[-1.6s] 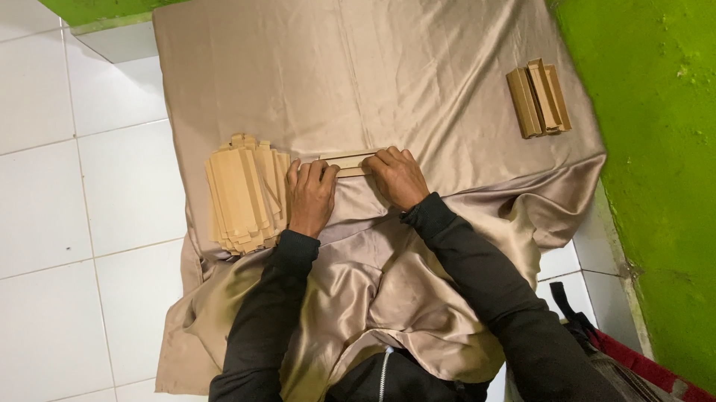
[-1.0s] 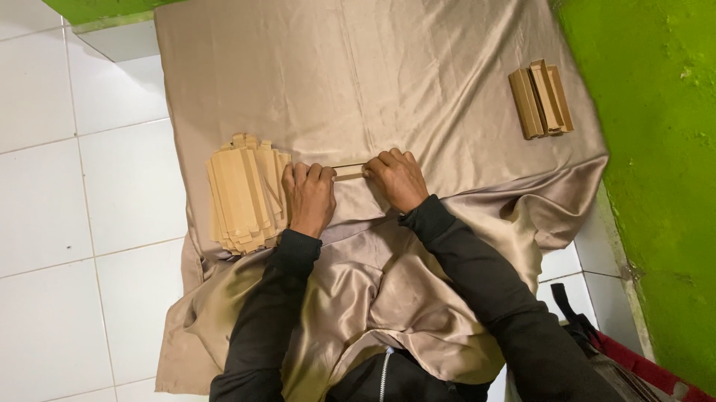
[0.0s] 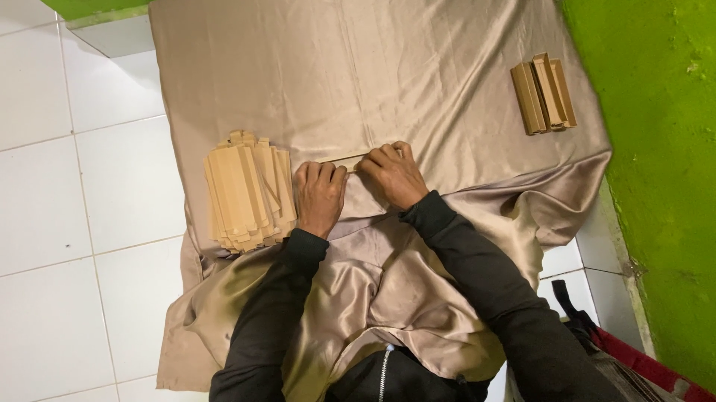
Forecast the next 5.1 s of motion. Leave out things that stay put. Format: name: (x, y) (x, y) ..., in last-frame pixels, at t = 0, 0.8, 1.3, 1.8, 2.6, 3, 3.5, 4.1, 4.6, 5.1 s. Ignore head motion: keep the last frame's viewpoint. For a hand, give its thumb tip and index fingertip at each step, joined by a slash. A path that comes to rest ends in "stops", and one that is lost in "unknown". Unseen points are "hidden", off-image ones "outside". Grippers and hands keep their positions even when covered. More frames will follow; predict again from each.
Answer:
left hand: (342, 174)/(343, 172) (343, 174)/(319, 153) (340, 170)/(334, 175) (324, 177)/(332, 177) (338, 182)/(332, 176) (338, 183)/(333, 164) (342, 184)/(338, 180) (340, 178)/(335, 179) (346, 180)/(338, 181) (347, 178)/(341, 181)
right hand: (365, 172)/(367, 169) (358, 170)/(365, 149) (363, 167)/(371, 170) (367, 173)/(373, 172) (367, 177)/(369, 175) (365, 176)/(366, 170) (368, 175)/(369, 172) (376, 166)/(378, 154) (385, 162)/(385, 160) (383, 171)/(385, 168)

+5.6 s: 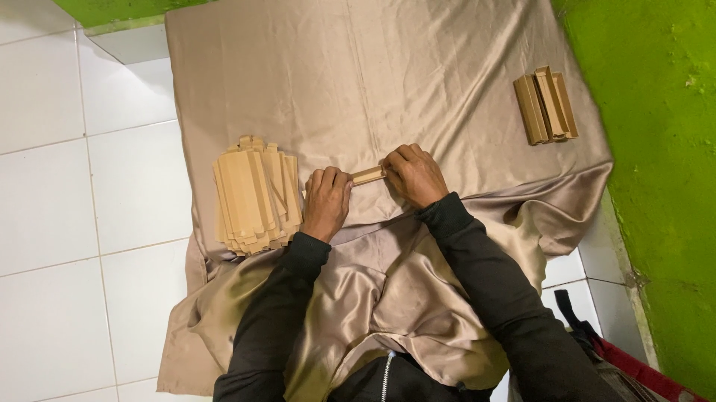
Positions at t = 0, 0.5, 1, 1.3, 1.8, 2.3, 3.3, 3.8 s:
brown cardboard box strip: (361, 176) (353, 185) (354, 188) (352, 191) (354, 194) (359, 186) (363, 168) (352, 185)
left hand: (351, 183)/(349, 183) (365, 196)/(356, 189) (365, 195)/(358, 191) (364, 194)/(364, 189) (368, 198)/(367, 186) (357, 196)/(352, 184) (351, 181)/(353, 167) (354, 194)/(351, 177)
right hand: (387, 173)/(388, 168) (381, 178)/(379, 165) (381, 179)/(381, 163) (381, 181)/(385, 165) (381, 183)/(386, 180) (393, 176)/(394, 174) (356, 197)/(361, 157) (372, 183)/(367, 165)

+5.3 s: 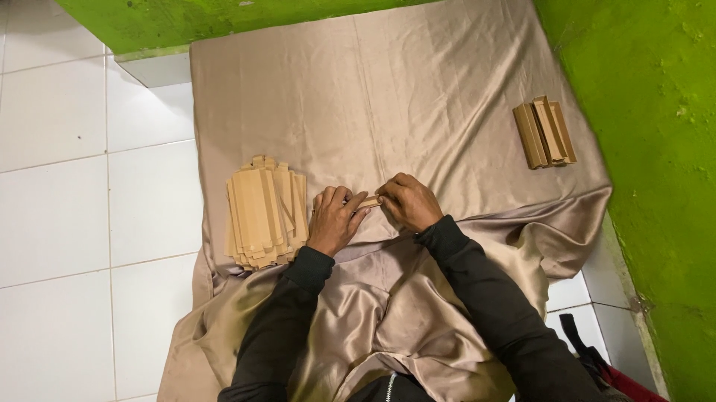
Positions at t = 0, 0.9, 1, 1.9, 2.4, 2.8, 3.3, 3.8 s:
brown cardboard box strip: (358, 204) (352, 210) (351, 211) (365, 199) (365, 202) (364, 201) (365, 203) (565, 115)
left hand: (368, 211)/(365, 197) (372, 213)/(370, 203) (373, 214)/(371, 204) (350, 213)/(347, 196) (350, 214)/(351, 199) (349, 211)/(353, 200) (351, 211)/(353, 204) (292, 205)/(249, 170)
right hand: (381, 200)/(381, 195) (386, 207)/(380, 186) (383, 206)/(381, 188) (403, 194)/(402, 187) (389, 205)/(386, 191) (388, 209)/(380, 192) (380, 207)/(378, 200) (558, 139)/(575, 134)

